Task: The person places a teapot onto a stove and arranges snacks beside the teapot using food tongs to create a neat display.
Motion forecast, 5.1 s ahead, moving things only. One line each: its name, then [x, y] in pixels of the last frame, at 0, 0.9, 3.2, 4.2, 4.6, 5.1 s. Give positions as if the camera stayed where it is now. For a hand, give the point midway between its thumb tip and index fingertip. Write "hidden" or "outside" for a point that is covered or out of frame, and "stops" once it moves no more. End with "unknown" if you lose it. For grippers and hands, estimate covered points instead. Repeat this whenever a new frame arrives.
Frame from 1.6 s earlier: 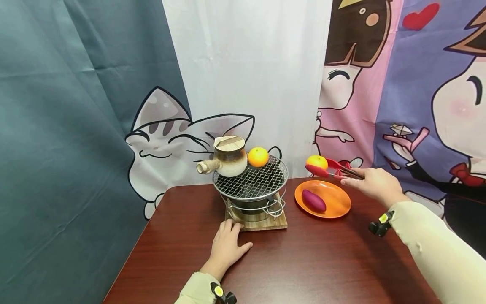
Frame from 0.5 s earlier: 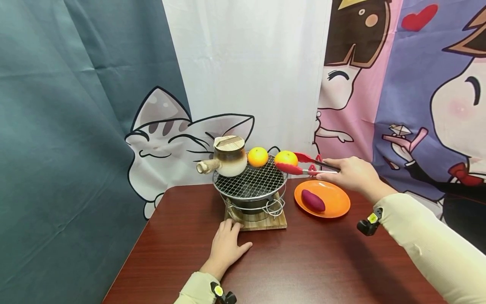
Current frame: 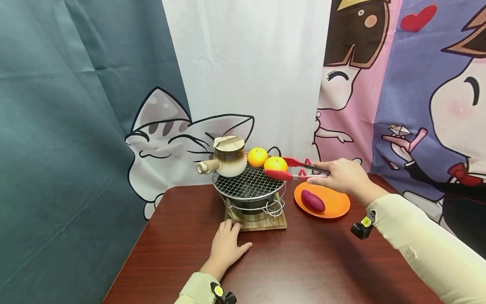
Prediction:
red-tipped food tongs: [302, 171] [302, 171] [339, 206] [339, 182] [336, 171] [329, 163]
purple sweet potato: [312, 200] [312, 200] [312, 200] [311, 175] [308, 163] [297, 156]
right hand: [311, 173] [313, 171] [348, 210] [350, 184] [350, 173] [343, 165]

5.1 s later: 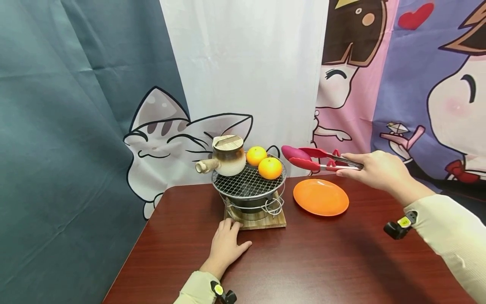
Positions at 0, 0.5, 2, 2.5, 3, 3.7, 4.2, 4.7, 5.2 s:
red-tipped food tongs: [328, 161] [311, 165] [286, 180] [294, 164] [331, 145] [366, 150] [373, 170] [377, 184] [374, 190]
purple sweet potato: [296, 155] [277, 160] [250, 183] stops
right hand: [341, 164] [325, 168] [294, 182] [307, 167] [343, 148] [378, 156] [387, 180] [388, 195] [386, 201]

